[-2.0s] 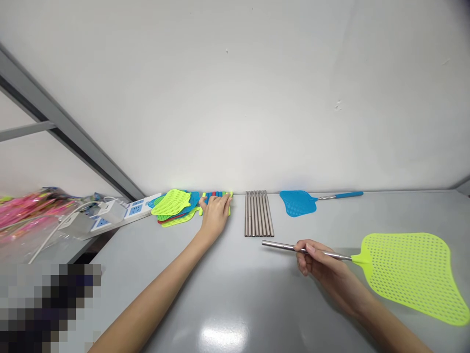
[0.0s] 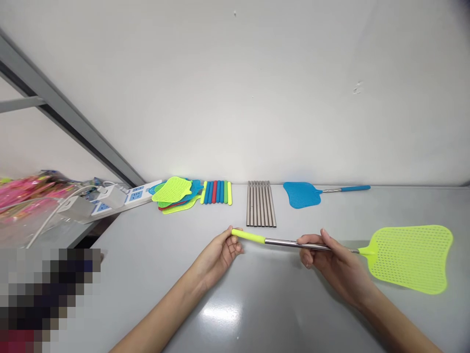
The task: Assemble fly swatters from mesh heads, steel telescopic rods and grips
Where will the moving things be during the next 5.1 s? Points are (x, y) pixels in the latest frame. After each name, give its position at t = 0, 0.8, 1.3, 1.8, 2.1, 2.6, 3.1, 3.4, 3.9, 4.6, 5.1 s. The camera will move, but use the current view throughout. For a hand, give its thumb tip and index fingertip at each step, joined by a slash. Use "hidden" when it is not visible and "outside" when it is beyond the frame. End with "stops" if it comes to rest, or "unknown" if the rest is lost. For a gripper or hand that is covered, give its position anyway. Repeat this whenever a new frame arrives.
lime mesh swatter head on steel rod: (386, 255) (392, 257) (391, 255) (385, 247) (385, 245) (379, 242) (373, 244) (372, 243) (376, 240) (357, 240) (324, 209)
lime handle grip: (248, 236) (254, 231) (256, 238) (264, 250) (265, 251) (269, 259) (272, 265) (272, 266) (274, 264) (267, 281) (261, 282)
left hand: (235, 228)/(241, 229) (235, 226)/(241, 231) (240, 230)/(251, 231) (259, 254)/(263, 245) (258, 258)/(266, 247) (263, 263)/(273, 258) (270, 272)/(276, 265) (268, 272)/(278, 263) (260, 271)/(280, 262) (274, 275)/(273, 292) (272, 272)/(275, 287)
right hand: (322, 231)/(298, 241) (322, 229)/(303, 240) (321, 229)/(301, 241) (322, 229)/(301, 241) (322, 230)/(302, 242) (315, 234)/(298, 247) (307, 240)/(292, 256) (307, 240)/(293, 257) (311, 238)/(296, 254) (299, 246)/(281, 261) (351, 217)/(325, 207)

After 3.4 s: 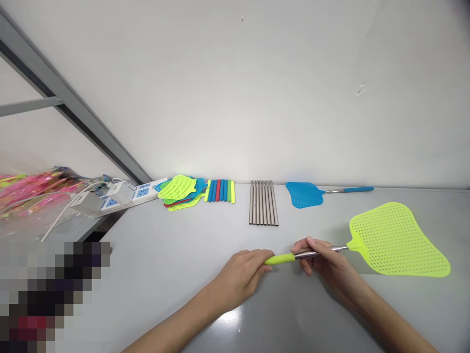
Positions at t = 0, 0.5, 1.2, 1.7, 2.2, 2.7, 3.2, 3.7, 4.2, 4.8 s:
lime mesh swatter head on steel rod: (372, 241) (376, 238) (357, 238) (325, 208) (343, 255) (327, 247) (314, 247) (310, 249) (311, 249) (314, 252)
lime handle grip: (273, 261) (276, 259) (269, 275) (263, 276) (251, 267) (243, 259) (238, 263) (240, 264) (237, 260) (239, 266)
left hand: (269, 267)/(279, 259) (262, 267)/(281, 258) (276, 270)/(274, 287) (274, 267)/(276, 283) (262, 262)/(265, 279) (254, 255)/(247, 272) (252, 258)/(245, 274) (252, 260)/(244, 277) (252, 256)/(244, 272) (252, 268)/(246, 277)
right hand: (308, 238)/(294, 253) (312, 236)/(297, 251) (300, 243)/(282, 257) (351, 216)/(326, 206) (361, 221)/(340, 230) (337, 242)/(326, 236) (318, 242)/(315, 236) (314, 243)/(312, 238) (316, 242)/(313, 238) (322, 244)/(315, 242)

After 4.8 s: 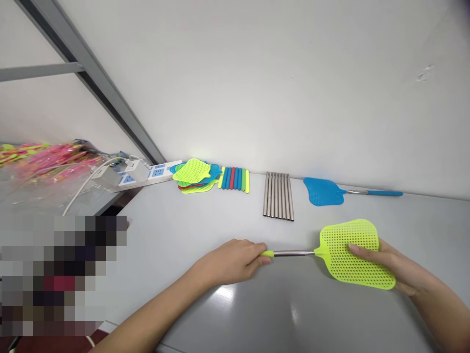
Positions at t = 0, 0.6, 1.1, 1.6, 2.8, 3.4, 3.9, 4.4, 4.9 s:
lime mesh swatter head on steel rod: (336, 252) (326, 252) (328, 250) (336, 241) (324, 200) (367, 197) (339, 200) (354, 207) (357, 202)
lime handle grip: (253, 255) (249, 248) (251, 245) (253, 241) (271, 282) (277, 250) (280, 269) (275, 261) (289, 306)
left hand: (269, 259)/(259, 267) (265, 252)/(257, 256) (264, 250)/(259, 253) (268, 241)/(262, 249) (285, 252)/(277, 275) (286, 248)/(277, 263) (285, 251)/(274, 278) (286, 248)/(276, 272) (299, 283)/(282, 310)
right hand: (346, 245)/(336, 242) (331, 245)/(326, 242) (335, 243)/(327, 239) (367, 228)/(350, 225) (304, 201)/(317, 230) (345, 184)/(343, 224) (320, 198)/(329, 230) (321, 203)/(329, 237) (324, 209)/(337, 247)

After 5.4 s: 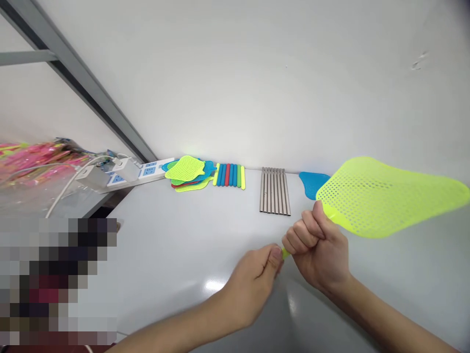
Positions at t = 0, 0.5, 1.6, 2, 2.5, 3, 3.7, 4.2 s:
lime mesh swatter head on steel rod: (345, 204) (344, 191) (301, 182) (330, 213) (321, 223) (323, 226) (316, 232) (280, 194)
lime handle grip: (266, 269) (279, 291) (267, 261) (265, 267) (255, 264) (258, 278) (246, 284) (252, 280)
left hand: (281, 246)/(276, 275) (291, 267)/(279, 295) (275, 238)/(288, 241) (281, 247)/(282, 271) (275, 247)/(266, 269) (281, 252)/(273, 275) (282, 252)/(284, 277) (271, 239)/(277, 243)
right hand: (315, 201)/(323, 238) (312, 202)/(325, 241) (338, 165)/(321, 162) (348, 190)/(332, 191) (327, 211)/(317, 212) (330, 216)/(317, 212) (326, 205)/(308, 213) (331, 176)/(312, 187)

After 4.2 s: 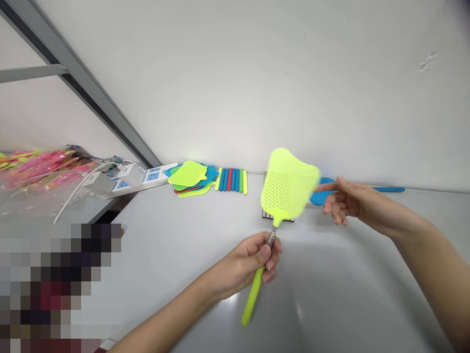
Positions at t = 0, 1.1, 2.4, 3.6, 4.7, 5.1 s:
lime mesh swatter head on steel rod: (283, 201) (196, 213) (207, 207) (214, 224) (217, 225) (223, 218)
lime handle grip: (254, 292) (268, 281) (278, 266) (269, 285) (273, 292) (279, 285)
left hand: (274, 248)/(280, 253) (220, 218)/(210, 238) (230, 213)/(230, 220) (236, 224)/(227, 242) (239, 226)/(231, 244) (240, 220)/(240, 235)
right hand: (337, 182)/(317, 193) (253, 262)/(262, 288) (270, 250)/(280, 268) (253, 268)/(262, 288) (249, 261)/(255, 291) (255, 255)/(257, 284)

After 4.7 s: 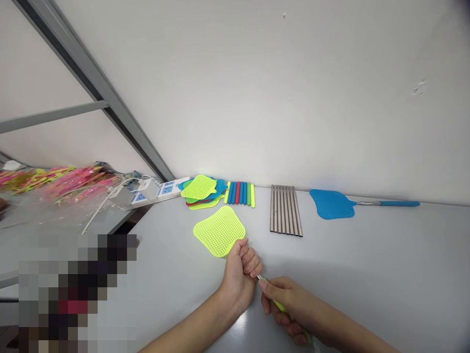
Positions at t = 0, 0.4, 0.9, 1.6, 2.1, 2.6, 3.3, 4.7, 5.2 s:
lime mesh swatter head on steel rod: (227, 238) (232, 231) (244, 226) (243, 226) (244, 228) (244, 230) (245, 234) (242, 242) (248, 249)
lime handle grip: (283, 311) (289, 304) (298, 310) (302, 301) (306, 300) (308, 299) (323, 296) (326, 264) (331, 268)
left hand: (248, 240)/(240, 258) (249, 234)/(249, 249) (264, 233)/(278, 239) (261, 232)/(281, 234) (259, 233)/(281, 232) (258, 232)/(271, 246) (264, 238)/(258, 261) (264, 238)/(266, 264) (275, 246)/(275, 263)
right hand: (259, 277)/(264, 309) (264, 271)/(267, 301) (269, 265)/(271, 284) (274, 261)/(275, 282) (275, 258)/(275, 282) (276, 257)/(271, 282) (277, 251)/(280, 293) (287, 244)/(276, 250) (282, 244)/(280, 265)

